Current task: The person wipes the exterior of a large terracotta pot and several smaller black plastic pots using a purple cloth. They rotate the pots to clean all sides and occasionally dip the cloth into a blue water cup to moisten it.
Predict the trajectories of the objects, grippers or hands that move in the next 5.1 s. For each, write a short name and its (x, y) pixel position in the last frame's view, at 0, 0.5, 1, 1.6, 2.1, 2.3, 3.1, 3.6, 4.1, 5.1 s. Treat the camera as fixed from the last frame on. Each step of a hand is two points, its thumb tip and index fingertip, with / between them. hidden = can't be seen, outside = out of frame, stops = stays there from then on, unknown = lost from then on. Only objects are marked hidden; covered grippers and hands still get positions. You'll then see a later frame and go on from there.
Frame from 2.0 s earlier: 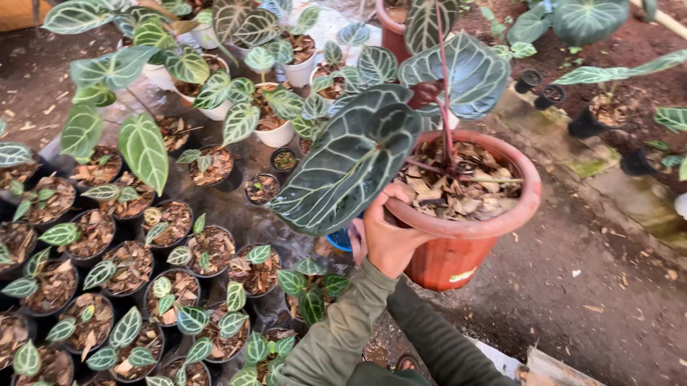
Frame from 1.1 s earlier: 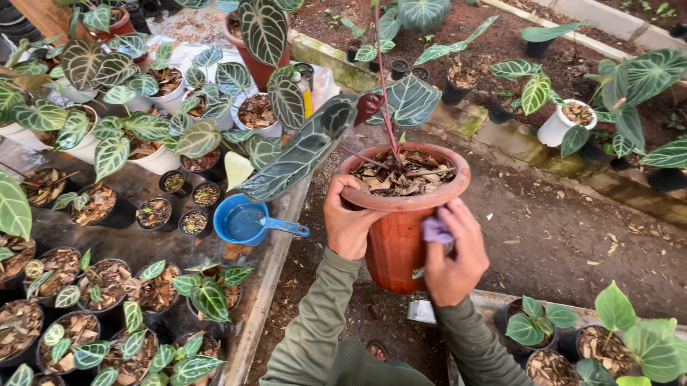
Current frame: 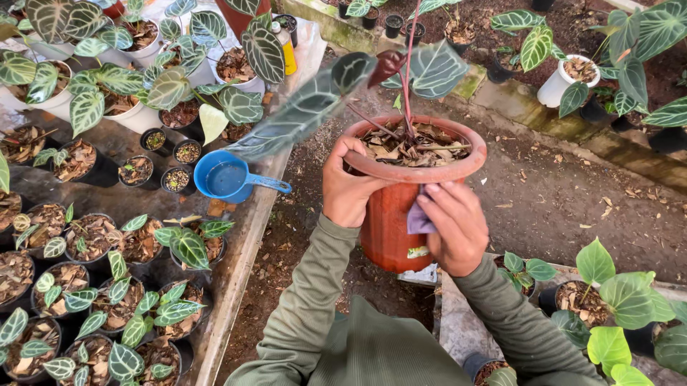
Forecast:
terracotta pot with large-leafed plant: (408, 182) (404, 173) (397, 168) (393, 167) (386, 172) (379, 171) (359, 167) (356, 180) hidden hidden
purple cloth: (421, 218) (408, 234) (381, 261) (384, 264) (426, 194) (421, 225) (400, 179) (419, 180) (380, 198) hidden
left hand: (401, 177)/(369, 157) (393, 170)/(362, 155) (390, 167)/(358, 152) (381, 163)/(350, 146) (375, 161)/(344, 146) (371, 164)/(338, 153) (363, 173)/(329, 158) unknown
right hand: (435, 215)/(427, 199) (418, 239)/(405, 233) (391, 268)/(377, 259) (394, 275)/(382, 264) (430, 200)/(426, 188) (423, 232)/(419, 222) (390, 170)/(393, 148) (401, 164)/(410, 150) (372, 180)/(379, 169) (354, 255)/(339, 236)

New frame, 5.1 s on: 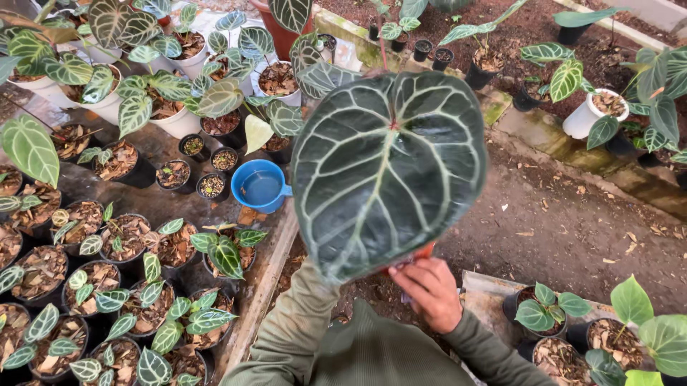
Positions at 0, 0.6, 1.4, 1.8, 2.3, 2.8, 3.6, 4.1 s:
terracotta pot with large-leafed plant: hidden hidden hidden hidden hidden (393, 207) (377, 181) (376, 179)
purple cloth: hidden hidden (424, 267) (426, 259) (428, 249) hidden hidden (438, 203)
right hand: (407, 287)/(395, 267) (403, 259)/(407, 241) (418, 253)/(420, 244) (443, 210)/(458, 200) (430, 242)/(432, 232) (455, 192)/(436, 171) (481, 179)/(468, 157) (422, 187)/(422, 178)

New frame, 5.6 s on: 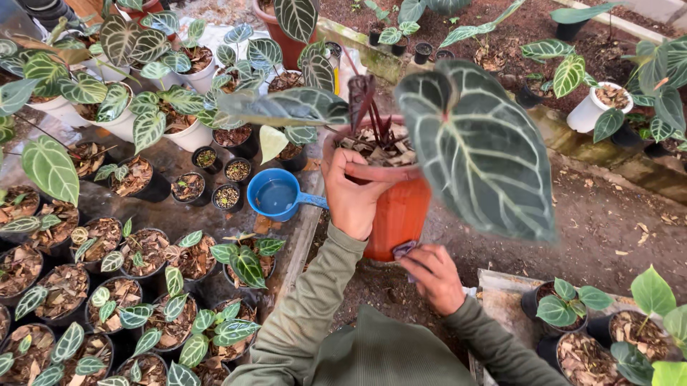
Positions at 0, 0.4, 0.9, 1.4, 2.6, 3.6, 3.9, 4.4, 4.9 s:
terracotta pot with large-leafed plant: (391, 182) (396, 190) (389, 191) (384, 201) (384, 212) (403, 217) (387, 199) (344, 152) (217, 113)
purple cloth: (406, 253) (403, 223) (407, 216) (403, 217) (423, 240) (489, 236) (430, 241) (335, 257) (310, 195)
left hand: (398, 175)/(364, 164) (405, 180)/(370, 169) (399, 178)/(366, 169) (392, 193)/(361, 184) (394, 215)/(360, 196) (379, 218)/(370, 185) (376, 191)/(347, 165) (332, 151)/(297, 131) (197, 126)/(154, 123)
right hand: (417, 270)/(401, 253) (409, 246)/(398, 226) (409, 219)/(401, 200) (411, 236)/(401, 222) (432, 207)/(428, 208) (492, 192)/(477, 199) (454, 229)/(445, 219) (329, 269)/(323, 249) (309, 205)/(303, 195)

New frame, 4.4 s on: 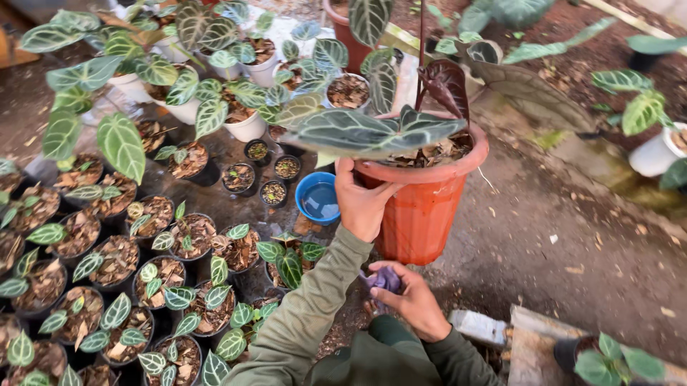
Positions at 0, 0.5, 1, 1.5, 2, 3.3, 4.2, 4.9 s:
terracotta pot with large-leafed plant: (419, 184) (296, 126) (220, 162) (214, 191) (238, 181) (392, 241) (501, 273) (531, 289)
purple cloth: (382, 282) (360, 210) (305, 174) (304, 184) (310, 177) (430, 276) (510, 346) (513, 363)
left hand: (406, 180)/(374, 155) (274, 136)/(236, 129) (198, 180)/(154, 194) (194, 212)/(154, 232) (218, 196)/(181, 211) (370, 241)/(339, 216) (475, 267)/(445, 228) (530, 277)/(482, 242)
right hand: (375, 295)/(371, 271) (357, 219)/(352, 208) (293, 170)/(294, 167) (291, 185)/(282, 178) (304, 174)/(296, 173) (430, 272)/(425, 260) (507, 339)/(506, 335) (512, 362)/(508, 346)

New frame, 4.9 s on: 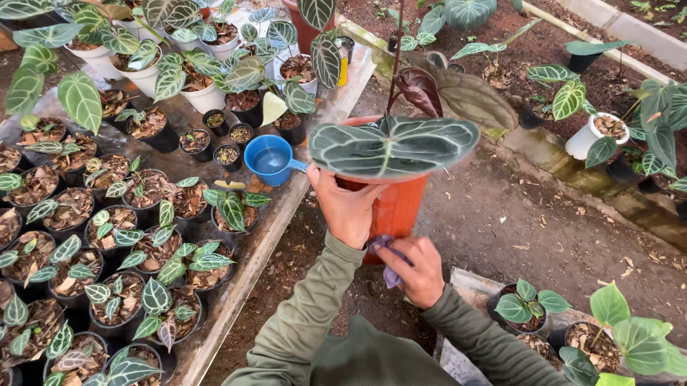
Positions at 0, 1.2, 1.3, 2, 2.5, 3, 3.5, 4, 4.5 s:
terracotta pot with large-leafed plant: (389, 188) (428, 191) (427, 191) (425, 179) (427, 187) (411, 186) (417, 194) (403, 187) (398, 197)
purple cloth: (386, 261) (414, 237) (410, 264) (414, 269) (470, 208) (475, 230) (386, 286) (431, 220) (433, 212)
left hand: (390, 181)/(347, 148) (428, 188)/(398, 171) (431, 187)/(401, 169) (428, 176)/(396, 159) (421, 176)/(398, 154) (407, 175)/(378, 157) (422, 182)/(393, 158) (412, 183)/(369, 153) (407, 194)/(367, 166)
right hand: (390, 264)/(379, 243) (412, 246)/(412, 223) (412, 264)/(405, 242) (415, 267)/(407, 251) (463, 206)/(469, 197) (464, 233)/(466, 223) (394, 286)/(378, 270) (430, 210)/(424, 197) (441, 190)/(436, 186)

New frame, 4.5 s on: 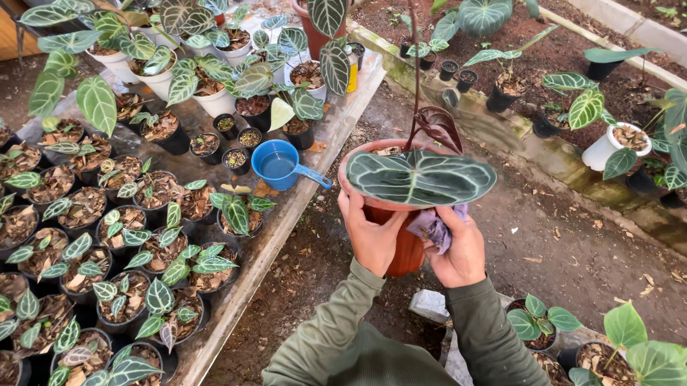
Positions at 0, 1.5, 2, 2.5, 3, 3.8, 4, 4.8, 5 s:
terracotta pot with large-leafed plant: (399, 209) (370, 187) (340, 178) (324, 173) (310, 175) (306, 198) (310, 205) (401, 198) (430, 189)
purple cloth: (435, 225) (362, 231) (345, 260) (323, 247) (340, 258) (345, 244) (343, 234) (450, 232) (477, 228)
left hand: (408, 206)/(368, 177) (372, 181)/(339, 170) (346, 174)/(312, 165) (332, 171)/(297, 162) (314, 167)/(280, 159) (314, 198)/(284, 184) (321, 208)/(293, 195) (357, 191)/(351, 181) (377, 176)/(384, 173)
right hand: (444, 203)/(438, 199) (367, 243)/(356, 231) (358, 275)/(342, 258) (329, 265)/(312, 246) (349, 266)/(333, 254) (353, 211)/(343, 216) (354, 206)/(343, 215) (454, 199)/(451, 212) (483, 197)/(480, 211)

